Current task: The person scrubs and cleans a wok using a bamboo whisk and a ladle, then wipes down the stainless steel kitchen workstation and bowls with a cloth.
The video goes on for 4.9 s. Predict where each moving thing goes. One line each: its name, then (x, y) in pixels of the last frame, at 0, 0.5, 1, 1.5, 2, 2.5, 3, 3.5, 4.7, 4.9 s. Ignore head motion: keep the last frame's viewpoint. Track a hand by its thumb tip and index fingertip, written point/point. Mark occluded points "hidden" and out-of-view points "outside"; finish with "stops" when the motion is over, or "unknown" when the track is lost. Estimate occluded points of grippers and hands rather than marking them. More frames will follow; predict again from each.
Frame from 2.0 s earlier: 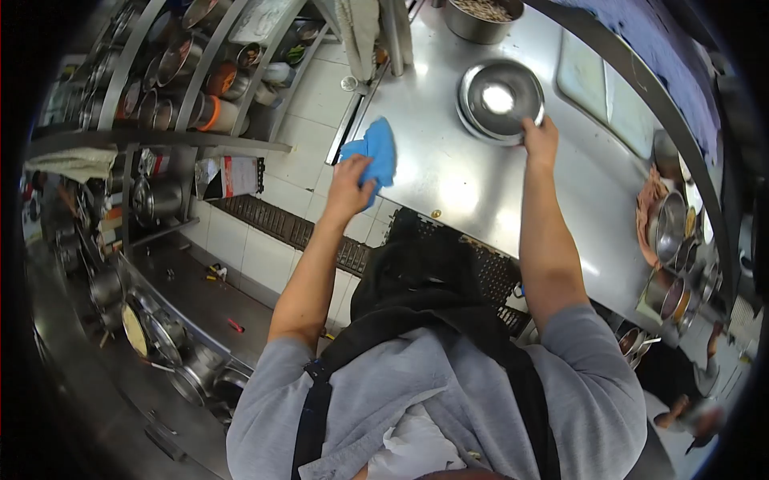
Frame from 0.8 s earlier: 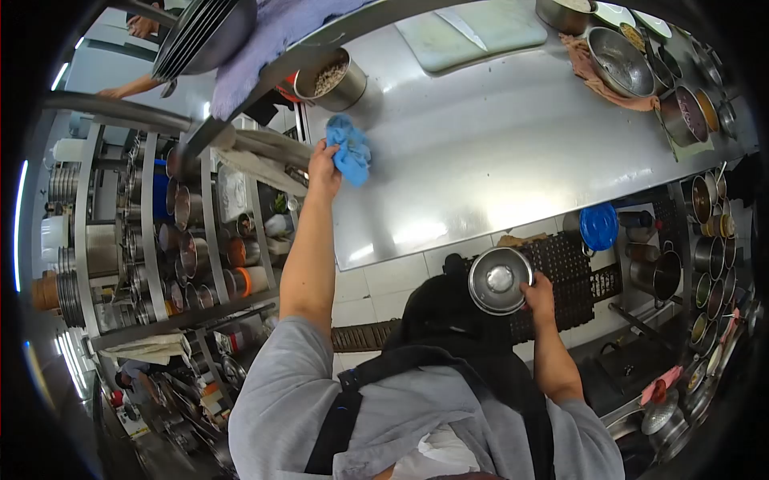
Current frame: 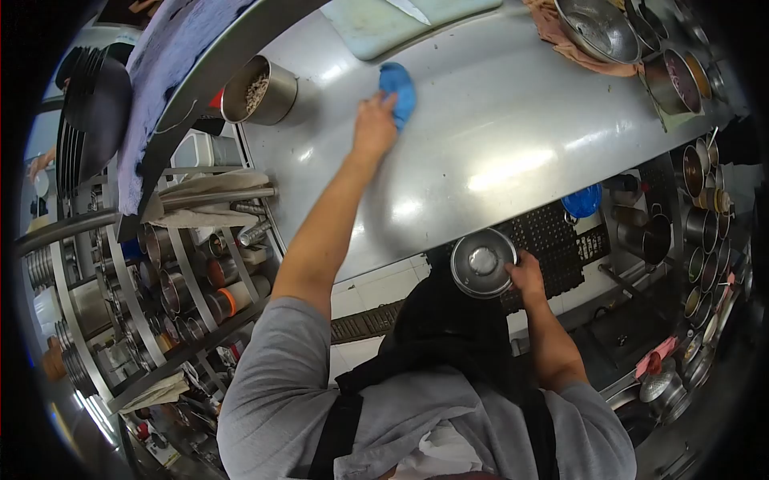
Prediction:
blue cloth: (398, 92) (436, 229) (462, 160) (467, 78) (492, 76) (627, 145) (646, 116) (674, 117) (686, 149) (662, 158)
stack of small steel bowls: (484, 263) (476, 254) (497, 247) (539, 238) (551, 238) (582, 224) (625, 205) (647, 196) (622, 243) (616, 252)
left hand: (385, 116)/(392, 98) (416, 243)/(422, 223) (455, 174)/(448, 146) (454, 85)/(467, 68) (482, 106)/(494, 80) (615, 152)/(624, 130) (629, 125)/(642, 121) (664, 119)/(671, 109) (673, 150)/(680, 146) (647, 167)/(660, 160)
right hand: (507, 266)/(512, 260) (502, 255)/(505, 250) (524, 249)/(527, 239) (561, 243)/(563, 239) (573, 244)/(574, 241) (602, 235)/(600, 232) (639, 219)/(638, 219) (661, 212)/(657, 212) (633, 260)/(631, 259) (627, 268)/(625, 267)

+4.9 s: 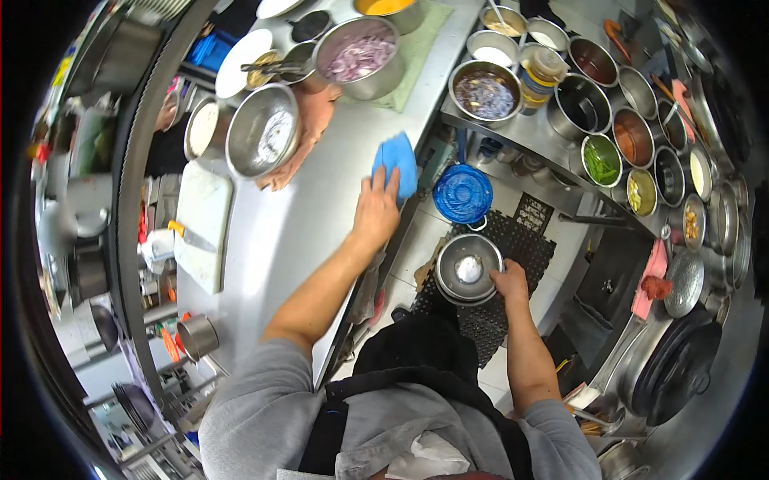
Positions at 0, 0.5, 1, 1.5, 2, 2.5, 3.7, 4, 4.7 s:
blue cloth: (396, 164) (325, 331) (346, 420) (398, 290) (445, 137) (436, 168) (241, 263) stops
stack of small steel bowls: (469, 269) (437, 311) (391, 355) (451, 323) (497, 231) (457, 180) (345, 321) (274, 347) (220, 345)
left hand: (385, 199)/(394, 171) (313, 370)/(306, 352) (330, 429)/(326, 424) (373, 310)/(367, 295) (427, 145)/(420, 123) (415, 170)/(426, 144) (246, 336)/(227, 319) (365, 419)/(359, 408) (440, 423)/(443, 419)
right hand: (495, 272)/(498, 268) (462, 307)/(468, 299) (419, 345)/(424, 334) (484, 319)/(487, 311) (528, 226)/(530, 224) (479, 171)/(483, 169) (374, 298)/(372, 290) (279, 339)/(281, 334) (303, 411)/(308, 407)

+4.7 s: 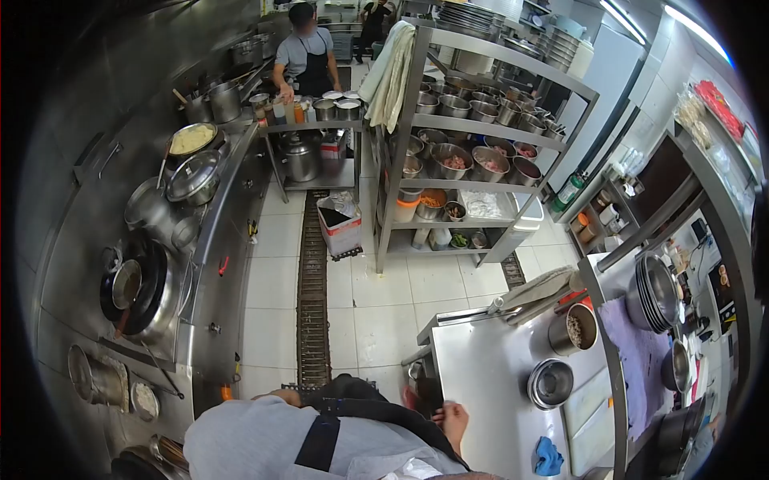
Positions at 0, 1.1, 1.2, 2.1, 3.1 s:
left hand: (301, 407)/(299, 404) (380, 113)/(378, 113) (375, 117)/(375, 116) (436, 228)/(433, 230) (538, 234)/(535, 235)
right hand: (448, 402)/(445, 408) (417, 280)/(418, 287) (422, 270)/(424, 277) (508, 266)/(506, 272) (591, 239)/(589, 243)

